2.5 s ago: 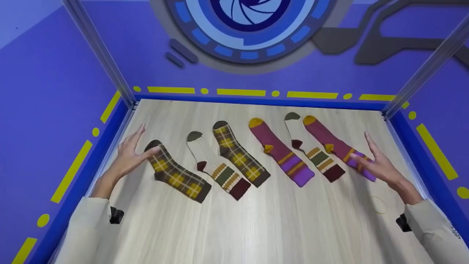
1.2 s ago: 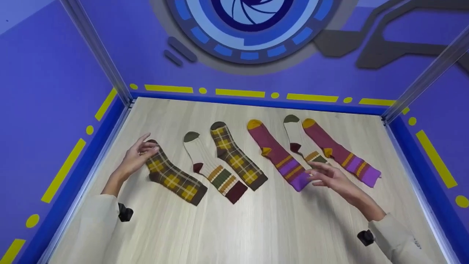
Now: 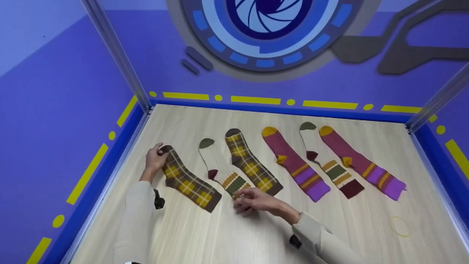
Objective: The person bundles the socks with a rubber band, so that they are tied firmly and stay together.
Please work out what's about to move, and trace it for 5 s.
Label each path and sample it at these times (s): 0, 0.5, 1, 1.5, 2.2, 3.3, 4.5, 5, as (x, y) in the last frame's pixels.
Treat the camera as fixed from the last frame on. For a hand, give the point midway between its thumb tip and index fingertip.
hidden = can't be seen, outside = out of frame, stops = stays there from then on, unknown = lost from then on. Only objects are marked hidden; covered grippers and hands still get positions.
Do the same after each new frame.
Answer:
brown and yellow plaid sock: (186, 181) (187, 182) (187, 189) (194, 190) (218, 204) (256, 224) (260, 225) (260, 225)
left hand: (168, 151) (171, 154) (172, 160) (169, 165) (186, 176) (218, 211) (221, 182) (225, 146)
right hand: (238, 201) (224, 199) (220, 208) (230, 197) (259, 206) (303, 216) (307, 214) (288, 193)

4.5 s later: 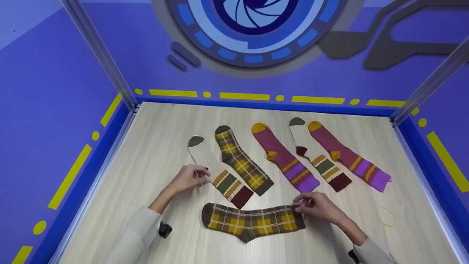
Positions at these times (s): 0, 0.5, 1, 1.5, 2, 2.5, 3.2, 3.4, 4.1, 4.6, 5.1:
brown and yellow plaid sock: (240, 160) (240, 160) (239, 159) (239, 160) (243, 163) (246, 161) (256, 172) (256, 176) (254, 217) (252, 223) (252, 223)
left hand: (211, 180) (214, 144) (223, 133) (226, 132) (229, 134) (221, 135) (219, 151) (216, 157) (213, 198) (212, 214) (211, 209)
right hand: (297, 208) (279, 189) (270, 184) (270, 186) (274, 179) (285, 173) (303, 180) (304, 182) (302, 205) (297, 211) (300, 207)

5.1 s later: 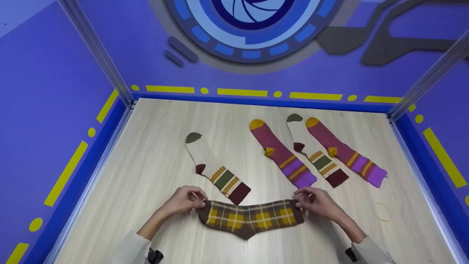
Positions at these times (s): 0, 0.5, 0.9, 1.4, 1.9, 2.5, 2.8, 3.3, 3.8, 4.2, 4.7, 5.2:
cream sock with green and mustard stripes: (215, 168) (215, 168) (215, 168) (215, 168) (215, 168) (215, 167) (215, 168) (224, 168) (232, 169) (244, 171) (255, 187) (254, 217)
left hand: (209, 205) (209, 208) (210, 207) (202, 179) (192, 149) (192, 141) (196, 140) (199, 145) (204, 144) (207, 151) (213, 166) (210, 202)
right hand: (297, 202) (295, 212) (295, 213) (295, 195) (262, 191) (249, 191) (250, 194) (260, 179) (270, 176) (289, 175) (303, 188) (303, 207)

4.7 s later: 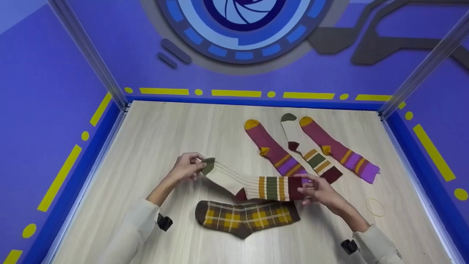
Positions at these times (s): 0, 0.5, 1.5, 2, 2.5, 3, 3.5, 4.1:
cream sock with green and mustard stripes: (251, 186) (251, 215) (247, 213) (245, 207) stops
left hand: (209, 167) (206, 203) (206, 204) (206, 196) (211, 174) (255, 138) (299, 134) (291, 134)
right hand: (298, 186) (298, 204) (291, 205) (290, 202) (305, 199) (332, 186) (340, 182) (342, 178)

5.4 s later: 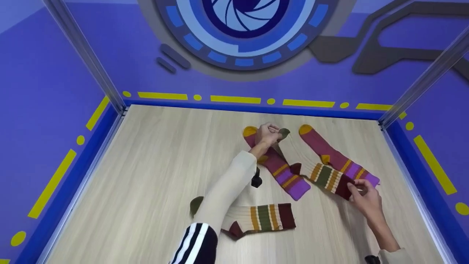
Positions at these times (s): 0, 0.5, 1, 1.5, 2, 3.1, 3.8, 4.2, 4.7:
cream sock with green and mustard stripes: (308, 169) (300, 178) (285, 184) (271, 193) (250, 213) (242, 218) (246, 216) stops
left hand: (282, 136) (264, 153) (244, 164) (226, 173) (202, 199) (201, 206) (207, 202) stops
right hand: (351, 186) (355, 184) (334, 183) (318, 191) (298, 206) (289, 213) (292, 212) stops

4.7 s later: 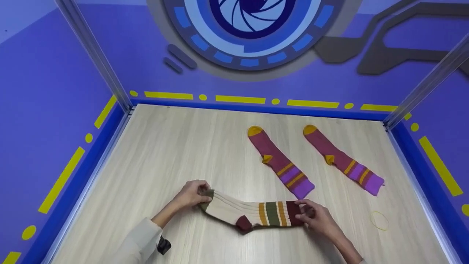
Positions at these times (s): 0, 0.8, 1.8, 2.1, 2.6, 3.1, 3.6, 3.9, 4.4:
pink and purple sock with orange toe: (278, 161) (278, 161) (270, 169) (261, 182) (258, 181) (260, 182) (258, 179) (259, 189) (256, 210)
left hand: (214, 197) (251, 141) (244, 149) (231, 166) (215, 168) (221, 168) (215, 161) (212, 169) (206, 192)
right hand: (297, 212) (315, 190) (309, 189) (305, 192) (301, 190) (300, 185) (304, 181) (307, 191) (304, 207)

